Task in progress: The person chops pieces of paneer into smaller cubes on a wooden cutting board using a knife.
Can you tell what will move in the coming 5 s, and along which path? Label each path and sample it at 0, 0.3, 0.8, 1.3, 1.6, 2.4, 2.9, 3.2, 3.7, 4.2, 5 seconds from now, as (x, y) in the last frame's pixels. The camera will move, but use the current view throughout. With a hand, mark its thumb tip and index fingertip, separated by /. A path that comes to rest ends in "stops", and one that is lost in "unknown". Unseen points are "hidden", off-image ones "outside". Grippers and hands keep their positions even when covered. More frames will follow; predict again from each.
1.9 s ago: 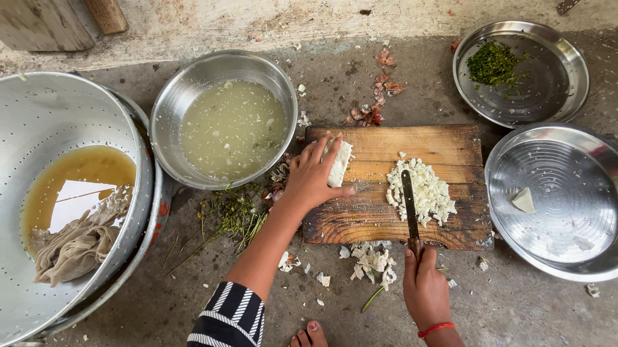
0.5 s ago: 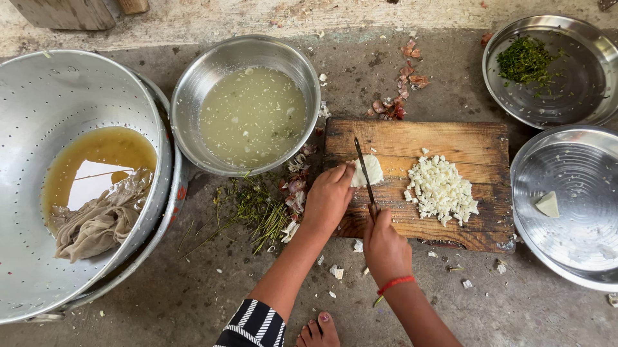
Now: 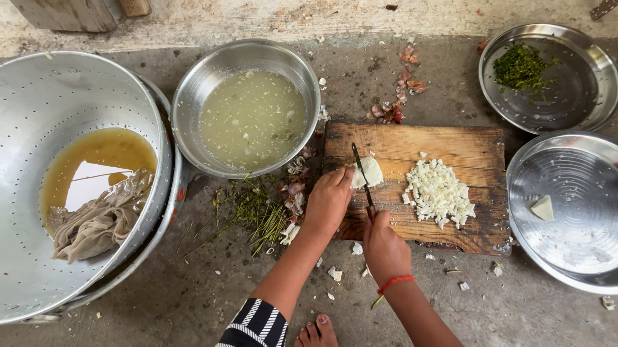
knife with wooden handle: (365, 184) (361, 176) (366, 207) (408, 217) (384, 139) (366, 111) (424, 172) (401, 202) (404, 204) (405, 205) (394, 200)
white paneer block: (366, 173) (365, 170) (363, 173) (357, 175) (354, 178) (372, 194) (376, 197) (379, 195) (381, 201) stops
large white paneer wedge: hidden hidden (372, 170) (372, 170) (371, 166) (346, 155) stops
left hand: (351, 189)/(349, 168) (352, 188)/(348, 167) (351, 187)/(347, 165) (354, 188)/(347, 164) (352, 193)/(348, 167) (372, 214)/(375, 185) (372, 209)/(371, 184) (379, 206)/(375, 184) (377, 200)/(390, 183) (380, 211)/(367, 179) (375, 202)/(379, 181)
right hand: (367, 220)/(379, 225) (360, 210)/(375, 215) (367, 244)/(381, 249) (390, 256)/(412, 265) (368, 176)/(396, 167) (359, 149)/(372, 150) (412, 206)/(412, 216) (398, 238)/(405, 246) (400, 239)/(408, 249) (402, 241)/(412, 248) (392, 238)/(404, 245)

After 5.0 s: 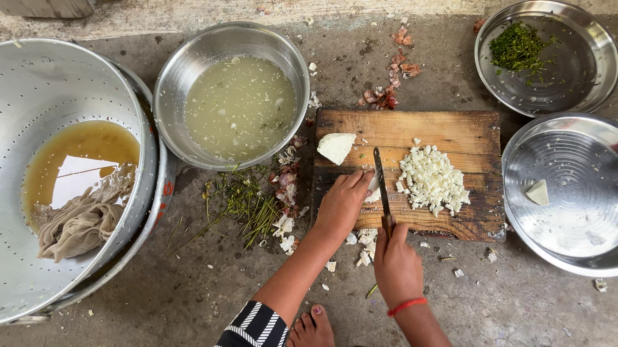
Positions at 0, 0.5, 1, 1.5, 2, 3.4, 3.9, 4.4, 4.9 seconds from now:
knife with wooden handle: (383, 193) (377, 195) (376, 201) (384, 202) (374, 179) (372, 239) (406, 226) (415, 204) (405, 128)
white paneer block: (373, 190) (373, 189) (374, 189) (372, 191) (374, 190) (370, 187) (363, 175) stops
flat white paneer slice: hidden hidden hidden hidden hidden hidden (352, 168) (346, 168) (340, 168)
small triangular paneer piece: hidden hidden hidden hidden hidden hidden (379, 187) (379, 187) (379, 173)
left hand: (364, 195)/(368, 174) (361, 196)/(366, 171) (358, 197)/(365, 170) (364, 194)/(367, 170) (358, 194)/(363, 173) (368, 191)/(359, 169) (358, 179)/(349, 152) (368, 187)/(364, 163) (354, 188)/(351, 178)
right hand: (381, 231)/(393, 238) (374, 229)/(386, 236) (374, 239)/(385, 243) (380, 242)/(391, 248) (367, 219)/(378, 224) (372, 280)/(381, 280) (398, 264)/(403, 266) (388, 240)/(407, 248) (389, 171)/(401, 174)

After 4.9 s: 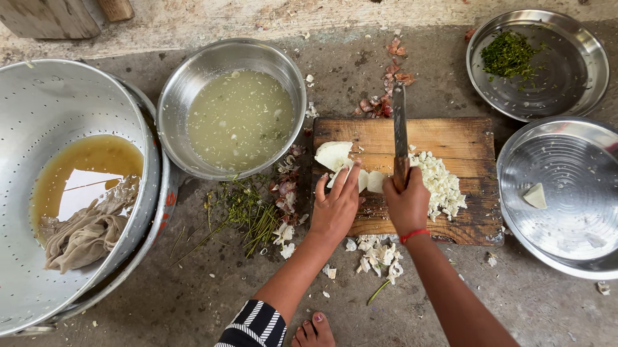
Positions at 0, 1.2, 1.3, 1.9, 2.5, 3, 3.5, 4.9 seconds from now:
knife with wooden handle: (401, 138) (391, 219) (392, 221) (394, 212) (400, 215) (384, 211) (377, 207) (378, 209)
white paneer block: (360, 180) (376, 202) (376, 207) (362, 201) (371, 202) stops
left hand: (353, 197)/(350, 187) (372, 217)/(371, 195) (375, 223)/(373, 199) (364, 220)/(363, 194) (372, 209)/(369, 183) (366, 216)/(367, 197) (365, 216)/(366, 197) (365, 218)/(363, 195)
right hand: (387, 179)/(398, 182) (398, 258)/(409, 259) (398, 260)/(410, 262) (399, 245)/(408, 249) (402, 248)/(406, 254) (389, 244)/(401, 251) (375, 243)/(387, 249) (381, 241)/(397, 245)

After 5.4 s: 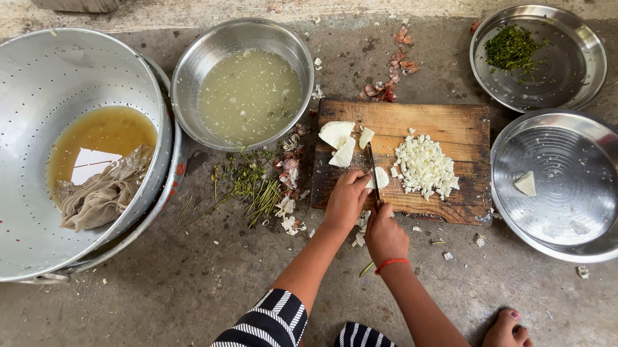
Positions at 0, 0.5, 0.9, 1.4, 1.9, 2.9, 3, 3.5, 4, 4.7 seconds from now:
knife with wooden handle: (374, 176) (379, 190) (371, 174) (377, 190) (369, 180) (402, 191) (400, 190) (385, 185) (381, 175) (393, 188)
left hand: (368, 190)/(369, 175) (369, 190)/(367, 177) (367, 191)/(368, 179) (365, 193)/(365, 179) (366, 190)/(366, 184) (371, 194)/(379, 166) (379, 190)/(373, 162) stops
right hand: (371, 211)/(383, 215) (380, 224)/(394, 227) (369, 208)/(382, 212) (380, 224)/(394, 228) (368, 216)/(379, 220) (402, 223)/(412, 230) (398, 221)/(407, 226) (383, 219)/(395, 225) (377, 209)/(388, 216) (391, 223)/(401, 230)

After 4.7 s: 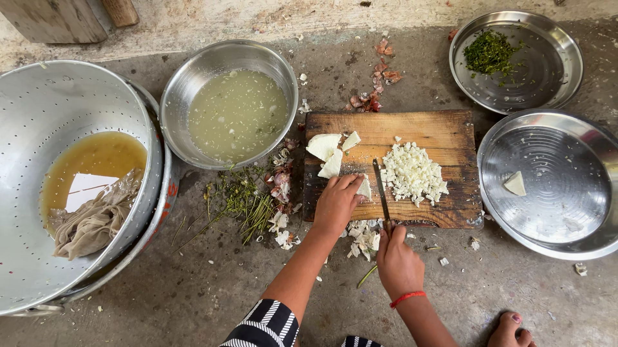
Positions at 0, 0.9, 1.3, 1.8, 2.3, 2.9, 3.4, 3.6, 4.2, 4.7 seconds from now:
knife with wooden handle: (382, 198) (371, 204) (372, 205) (400, 185) (371, 203) (369, 202) (372, 201) (386, 189) (365, 188) (367, 187)
right hand: (382, 233)/(393, 239) (369, 238)/(380, 243) (372, 239)/(384, 245) (396, 215)/(400, 223) (374, 239)/(385, 244) (367, 235)/(378, 240) (374, 234)/(385, 239) (384, 223)/(396, 230) (364, 223)/(376, 229) (367, 221)/(379, 226)

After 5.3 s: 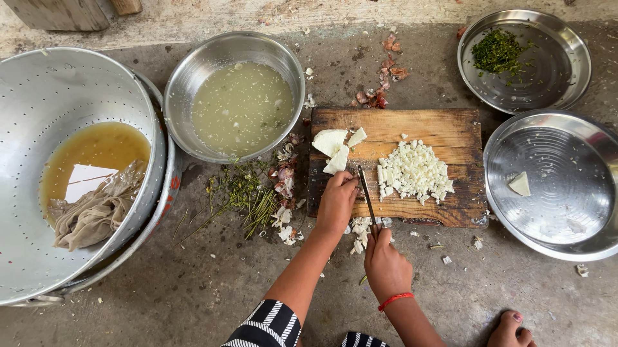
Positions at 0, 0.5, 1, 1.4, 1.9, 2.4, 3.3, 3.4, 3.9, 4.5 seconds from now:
knife with wooden handle: (368, 200) (368, 200) (379, 195) (399, 200) (405, 200) (406, 199) (416, 198) stops
left hand: (356, 189)/(357, 179) (355, 188)/(356, 179) (356, 189)/(358, 173) (360, 192)/(367, 175) (359, 178)/(364, 170) (370, 181)/(371, 171) (376, 172)/(380, 162) (375, 169)/(378, 162) (375, 171)/(371, 167) (379, 169)/(380, 162)
right hand: (370, 236)/(381, 241) (369, 232)/(381, 237) (378, 230)/(390, 237) (395, 235)/(405, 241) (400, 235)/(409, 242) (402, 234)/(410, 244) (410, 233)/(416, 241) stops

